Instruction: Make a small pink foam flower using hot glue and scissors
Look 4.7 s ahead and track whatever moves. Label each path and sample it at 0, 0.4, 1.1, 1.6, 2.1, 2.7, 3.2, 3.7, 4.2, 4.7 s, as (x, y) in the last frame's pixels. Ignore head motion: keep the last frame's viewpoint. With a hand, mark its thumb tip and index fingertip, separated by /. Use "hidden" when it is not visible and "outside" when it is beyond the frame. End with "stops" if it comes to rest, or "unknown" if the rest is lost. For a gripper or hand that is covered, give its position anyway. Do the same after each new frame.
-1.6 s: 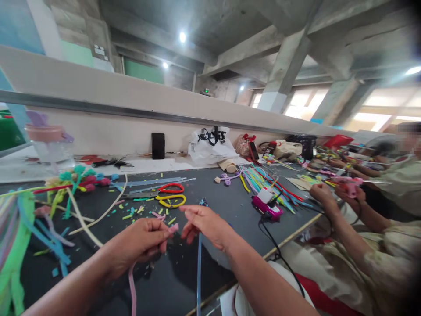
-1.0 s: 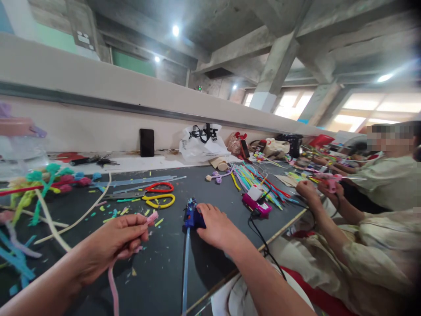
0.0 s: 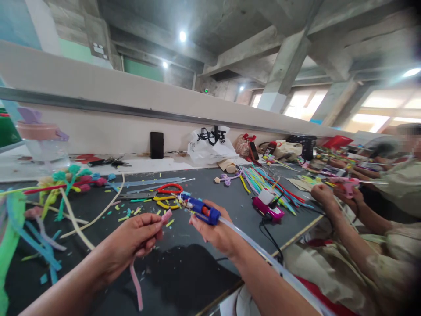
pink flower bud with long fuzzy stem: (165, 218) (162, 213) (159, 213) (161, 209) (162, 208) (160, 202) (157, 204) (161, 207) stops
blue hot glue gun: (201, 209) (196, 218) (186, 225) (186, 225) (188, 222) (195, 218) (186, 222) (187, 221) (189, 218) (184, 226)
left hand: (167, 221)/(166, 227) (164, 218)/(163, 223) (159, 218)/(162, 218) (160, 215)/(160, 221) (160, 211)/(158, 223) (161, 204)/(158, 216) (152, 211)/(158, 213) (153, 214)/(162, 213) (151, 215)/(161, 209) (157, 216)/(161, 214)
right hand: (192, 219)/(193, 216) (189, 227)/(195, 231) (187, 235)/(194, 240) (185, 231)/(192, 238) (187, 228)/(194, 235) (189, 223)/(195, 230) (185, 230)/(192, 236) (190, 229)/(194, 236) (191, 226)/(194, 234) (186, 233)/(190, 241)

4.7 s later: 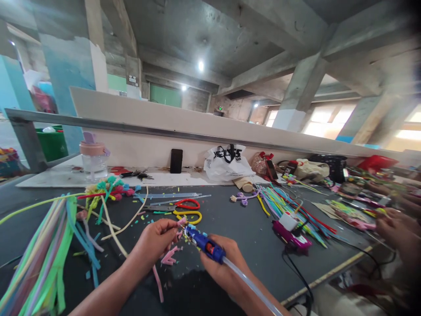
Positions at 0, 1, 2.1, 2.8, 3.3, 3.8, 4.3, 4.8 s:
pink flower bud with long fuzzy stem: (182, 223) (171, 217) (173, 221) (189, 240) (193, 247) stops
blue hot glue gun: (206, 244) (210, 232) (226, 230) stops
small pink petal piece: hidden hidden (172, 236) (198, 237) (197, 246) (195, 248) stops
left hand: (180, 231)/(182, 230) (172, 223)/(172, 223) (175, 224)/(172, 227) (188, 243)/(189, 248) (186, 251)/(190, 254) (186, 253)/(190, 253) (185, 254)/(192, 254) (183, 255)/(192, 254)
right hand: (206, 252)/(210, 260) (211, 240)/(213, 240) (176, 238)/(171, 236) (199, 239)/(201, 238) (201, 247)/(202, 251) (200, 249)/(196, 252) (202, 248)/(197, 254) (202, 249)/(196, 256)

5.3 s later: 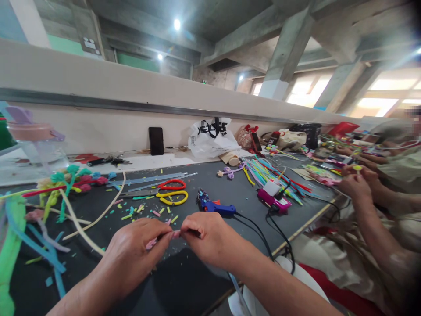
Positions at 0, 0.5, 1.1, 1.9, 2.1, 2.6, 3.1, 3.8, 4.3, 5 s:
pink flower bud with long fuzzy stem: (175, 234) (173, 234) (172, 233) (176, 235) (175, 235) (174, 234) (173, 225) (171, 228) (168, 233) (148, 201)
left hand: (171, 237)/(173, 236) (171, 234)/(172, 237) (170, 231)/(170, 239) (175, 234)/(175, 244) (174, 234)/(173, 244) (174, 232)/(173, 244) (171, 224)/(173, 227) (172, 230)/(168, 246) (171, 221)/(175, 245) (149, 201)/(149, 213)
right hand: (186, 233)/(185, 244) (184, 231)/(181, 238) (171, 234)/(175, 231) (179, 224)/(179, 230) (175, 232)/(178, 230) (174, 230)/(178, 227) (177, 220)/(175, 221) (176, 218)/(174, 219) (173, 220)/(173, 228) (175, 211)/(169, 208)

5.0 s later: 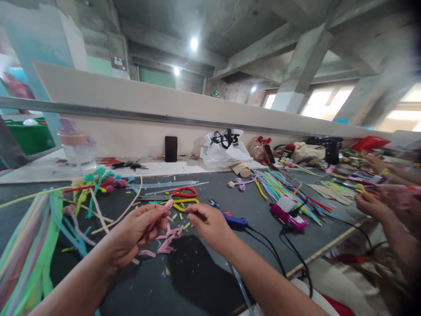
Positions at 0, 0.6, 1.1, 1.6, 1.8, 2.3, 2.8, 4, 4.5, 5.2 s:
pink flower bud with long fuzzy stem: (167, 206) (183, 230) (162, 202) (176, 216) (177, 216) (177, 219) (181, 224) (180, 218) (183, 223) (181, 227)
left hand: (168, 206)/(167, 218) (190, 228)/(181, 247) (164, 207)/(166, 216) (174, 218)/(173, 228) (174, 220)/(176, 223) (178, 224)/(173, 225) (182, 227)/(179, 229) (181, 229)/(178, 222) (185, 229)/(180, 230) (187, 232)/(183, 236)
right hand: (189, 218)/(184, 215) (185, 222)/(186, 229) (185, 228)/(176, 224) (189, 231)/(187, 233) (192, 227)/(187, 231) (194, 222)/(191, 226) (189, 222)/(190, 228) (189, 224)/(190, 232) (192, 222)/(189, 225) (190, 224)/(189, 230)

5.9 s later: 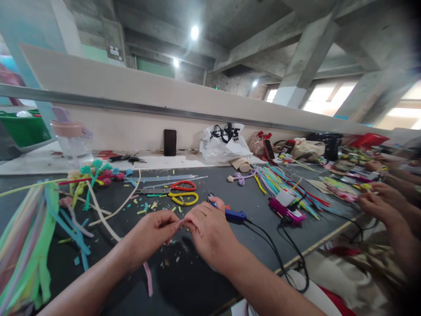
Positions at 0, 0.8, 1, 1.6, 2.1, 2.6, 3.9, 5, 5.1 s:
pink flower bud with long fuzzy stem: (181, 223) (179, 224) (181, 225) (181, 222) (183, 227) (175, 209) (168, 201) stops
blue hot glue gun: (230, 213) (230, 213) (230, 213) (230, 213) (230, 213) (230, 213) (207, 212) (202, 214) (200, 217)
left hand: (185, 224)/(178, 236) (184, 223)/(179, 235) (184, 225)/(178, 238) (186, 219)/(177, 237) (185, 226)/(175, 242) (176, 211)/(175, 220) (171, 202)/(171, 211) stops
right hand: (187, 221)/(187, 228) (182, 223)/(183, 221) (187, 225)/(184, 224) (187, 223)/(183, 219) (189, 227)/(185, 227) (224, 201)/(219, 192) (197, 222)/(199, 219) (191, 224)/(199, 224) (191, 225)/(199, 225)

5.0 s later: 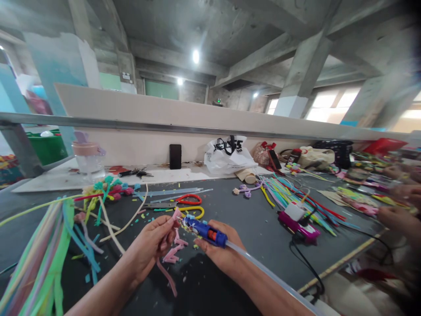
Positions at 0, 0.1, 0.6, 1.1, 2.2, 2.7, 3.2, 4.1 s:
pink flower bud with long fuzzy stem: (176, 217) (175, 217) (174, 216) (169, 211) (177, 218) (179, 222) (182, 224) (189, 239)
blue hot glue gun: (207, 231) (205, 234) (222, 211) (223, 219) (230, 224) stops
small pink petal piece: hidden hidden hidden hidden hidden (180, 246) (195, 221) (193, 235)
left hand: (177, 218)/(177, 229) (177, 218)/(177, 229) (174, 219)/(176, 227) (168, 216)/(171, 222) (177, 224)/(178, 228) (179, 226)/(181, 230) (183, 225)/(184, 236) (192, 240)/(186, 252)
right hand: (196, 241)/(205, 241) (196, 242)/(205, 242) (219, 220)/(223, 217) (231, 227)/(224, 213) (195, 235)/(190, 235) (185, 246)/(181, 243) (200, 223)/(199, 230) (199, 237)/(203, 245)

